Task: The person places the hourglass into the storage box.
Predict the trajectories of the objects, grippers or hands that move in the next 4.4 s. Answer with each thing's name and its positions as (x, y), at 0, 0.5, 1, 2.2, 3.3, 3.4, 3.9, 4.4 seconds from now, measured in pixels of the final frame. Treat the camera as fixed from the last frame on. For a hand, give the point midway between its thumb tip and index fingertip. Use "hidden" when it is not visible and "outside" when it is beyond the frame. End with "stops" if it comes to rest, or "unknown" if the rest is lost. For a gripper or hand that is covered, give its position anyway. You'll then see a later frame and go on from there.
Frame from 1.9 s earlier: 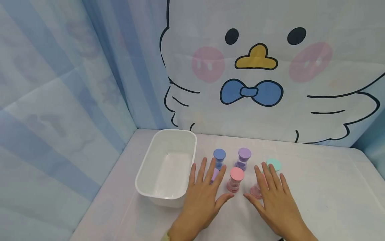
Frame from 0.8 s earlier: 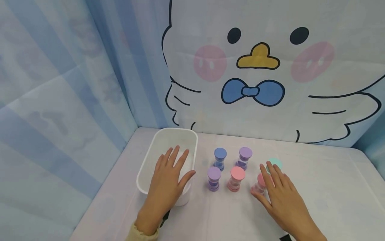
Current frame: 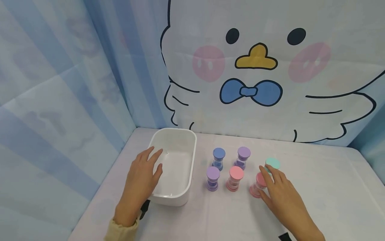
pink hourglass: (259, 185) (259, 185) (259, 185) (259, 183) (261, 177) (261, 176) (265, 168) (262, 164)
left hand: (163, 158) (150, 157) (146, 157) stops
right hand: (259, 179) (258, 181) (259, 180) (258, 177) (260, 172) (260, 171) (264, 163) (263, 159)

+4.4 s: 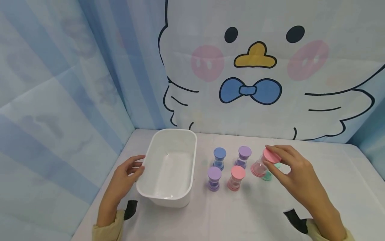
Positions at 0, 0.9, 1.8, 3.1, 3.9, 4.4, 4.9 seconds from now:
pink hourglass: (265, 163) (249, 156) (232, 150) (204, 140) (190, 139) (183, 139) (176, 141)
right hand: (265, 157) (250, 150) (233, 144) (203, 133) (188, 132) (180, 132) (173, 134)

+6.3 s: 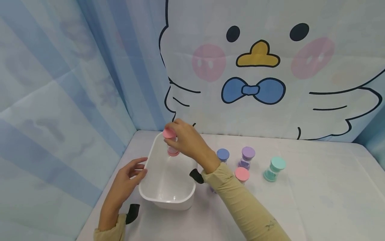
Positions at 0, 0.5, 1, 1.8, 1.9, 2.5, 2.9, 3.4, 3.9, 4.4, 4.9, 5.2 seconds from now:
pink hourglass: (172, 143) (171, 144) (171, 148) (172, 154) stops
right hand: (167, 135) (166, 135) (166, 140) (170, 148) (170, 148) (169, 149) (168, 144) (167, 141) (174, 142) (180, 145) (189, 150) (194, 153)

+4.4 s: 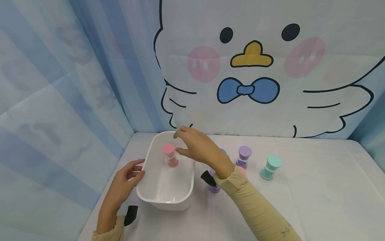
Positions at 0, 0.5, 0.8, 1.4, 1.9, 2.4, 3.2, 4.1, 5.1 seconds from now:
pink hourglass: (242, 172) (242, 172) (242, 172) (242, 172) (242, 172) (242, 172) (242, 172) (237, 180) (237, 175)
right hand: (177, 145) (186, 150) (191, 153) (203, 158) (212, 161) (219, 165) (227, 171) (231, 175) (231, 168)

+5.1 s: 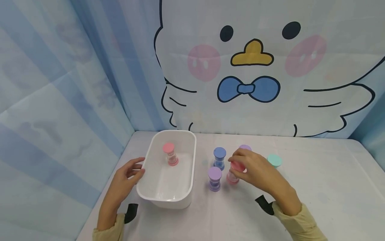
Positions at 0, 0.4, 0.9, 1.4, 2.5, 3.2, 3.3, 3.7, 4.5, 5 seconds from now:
pink hourglass: (235, 173) (235, 169) (234, 163) (230, 157) (214, 149) (203, 146) (202, 145) (198, 145) (190, 143) (186, 142)
right hand: (231, 167) (231, 162) (230, 157) (226, 152) (210, 144) (200, 141) (199, 141) (194, 139) (187, 137) (182, 136)

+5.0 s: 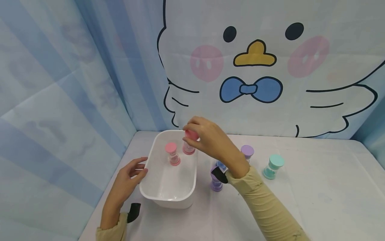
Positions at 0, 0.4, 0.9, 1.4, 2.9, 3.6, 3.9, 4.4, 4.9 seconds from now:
pink hourglass: (190, 142) (188, 142) (186, 142) (184, 142) (186, 148) (187, 152) stops
right hand: (185, 135) (183, 135) (181, 136) (179, 136) (181, 142) (183, 148) stops

